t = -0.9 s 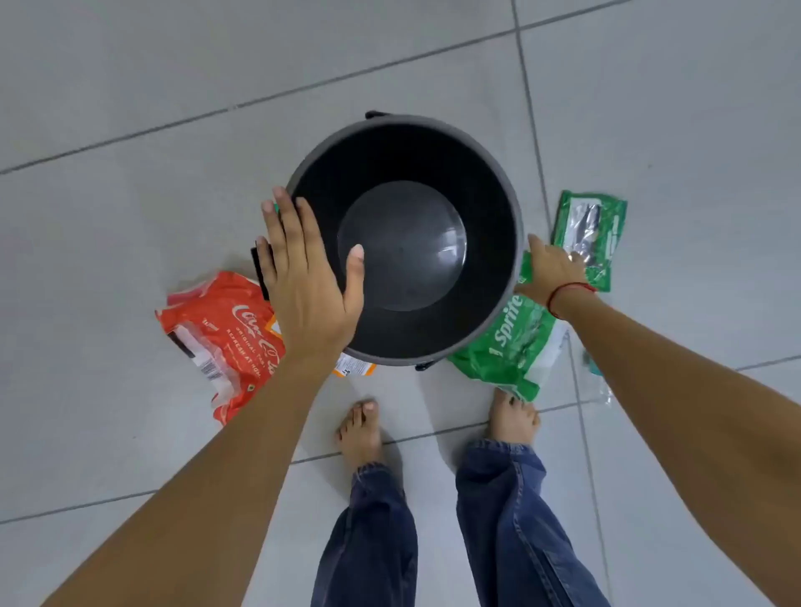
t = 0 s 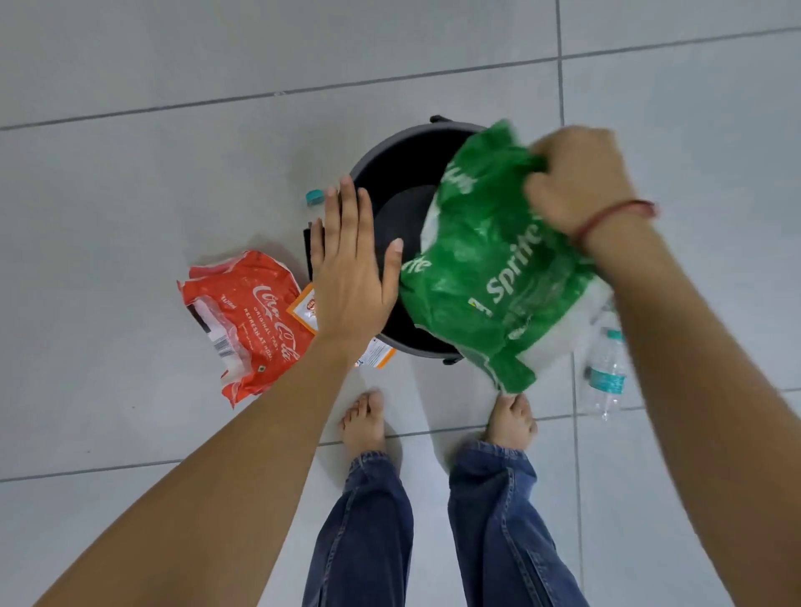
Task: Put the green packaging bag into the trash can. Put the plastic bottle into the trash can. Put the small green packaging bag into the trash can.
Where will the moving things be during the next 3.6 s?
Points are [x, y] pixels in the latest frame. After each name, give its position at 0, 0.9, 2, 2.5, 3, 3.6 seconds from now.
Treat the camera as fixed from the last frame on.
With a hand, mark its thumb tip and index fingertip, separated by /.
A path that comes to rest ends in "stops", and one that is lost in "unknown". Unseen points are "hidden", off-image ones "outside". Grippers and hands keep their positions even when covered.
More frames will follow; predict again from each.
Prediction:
large green Sprite bag: [501, 257] [460, 260] stops
small green and silver bag: [603, 258] [603, 258] [603, 258] [615, 173] [597, 153] [436, 241]
right hand: [538, 170]/[533, 183] [623, 242]/[638, 227] [515, 192]/[562, 163] [560, 207]/[606, 174] [594, 177]/[592, 157] [429, 303]/[405, 264]

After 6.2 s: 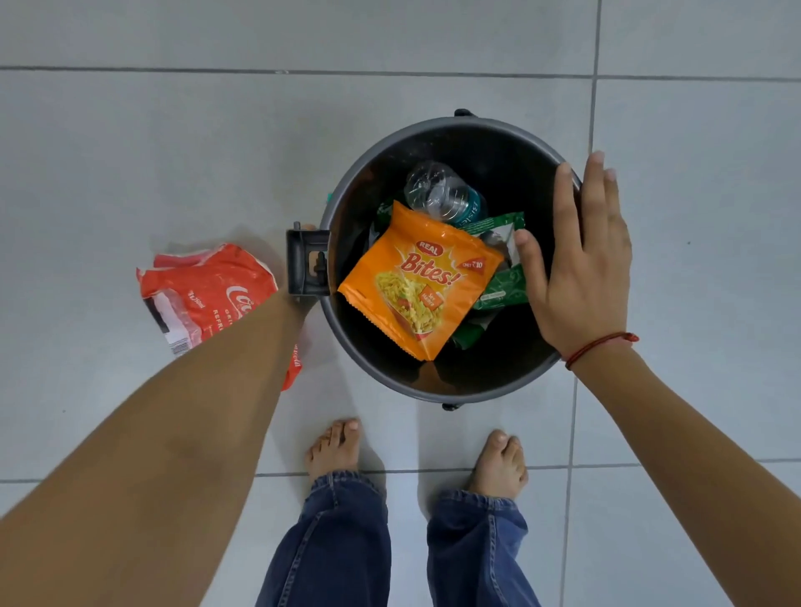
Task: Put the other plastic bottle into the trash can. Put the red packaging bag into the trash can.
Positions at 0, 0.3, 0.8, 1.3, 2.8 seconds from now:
clear plastic bottle with teal label: hidden [223, 217] [444, 278] [444, 278] hidden
red Coca-Cola bag: [210, 298] [210, 298] [210, 298] [216, 319] [423, 263]
left hand: [359, 437]/[352, 417] [357, 476]/[357, 462] [412, 245]/[339, 198] [350, 442]/[345, 414] [502, 308]/[473, 241]

